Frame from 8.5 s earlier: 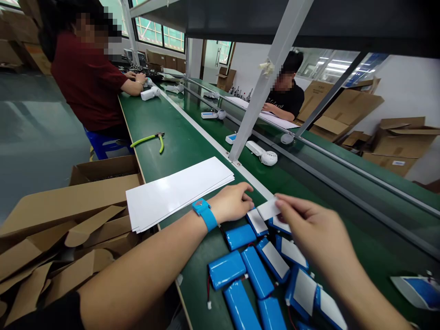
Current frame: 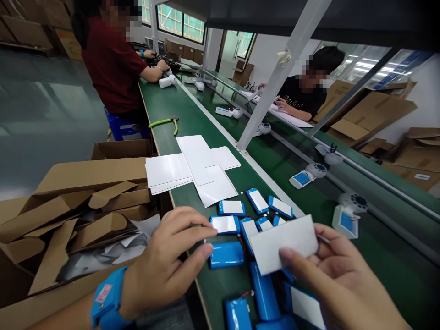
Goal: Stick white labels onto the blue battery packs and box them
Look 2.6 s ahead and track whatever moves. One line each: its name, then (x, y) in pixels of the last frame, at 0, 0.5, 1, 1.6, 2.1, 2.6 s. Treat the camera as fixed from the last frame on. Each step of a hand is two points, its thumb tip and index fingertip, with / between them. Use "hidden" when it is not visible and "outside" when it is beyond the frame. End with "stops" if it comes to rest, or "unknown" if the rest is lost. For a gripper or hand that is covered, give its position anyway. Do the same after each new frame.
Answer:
strip of white labels: (284, 244) (252, 275) (250, 329) (295, 291) (297, 319) outside
white label: hidden hidden (226, 296) outside outside outside
white label: hidden hidden hidden (272, 262) (273, 296) (270, 292)
left hand: (204, 247)/(218, 236) (219, 281)/(232, 256) outside outside outside/(281, 309) outside
right hand: (286, 245)/(301, 223) (253, 259)/(273, 243) (256, 319)/(237, 267) (284, 259)/(281, 268) (281, 275)/(277, 285) (311, 329)/(294, 301)

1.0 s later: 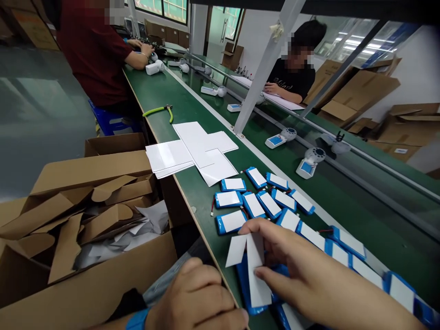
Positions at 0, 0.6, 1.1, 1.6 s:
strip of white labels: (258, 270) (293, 238) (294, 259) (296, 280)
white label: (236, 249) (253, 273) (265, 288) (265, 288)
white label: hidden (273, 221) (275, 249) (272, 247)
left hand: (243, 326)/(247, 319) (262, 310)/(258, 286) (301, 316)/(282, 255) outside/(279, 274)
right hand: (262, 264)/(243, 227) (283, 215)/(281, 224) (280, 232)/(277, 241) (306, 263)/(292, 252)

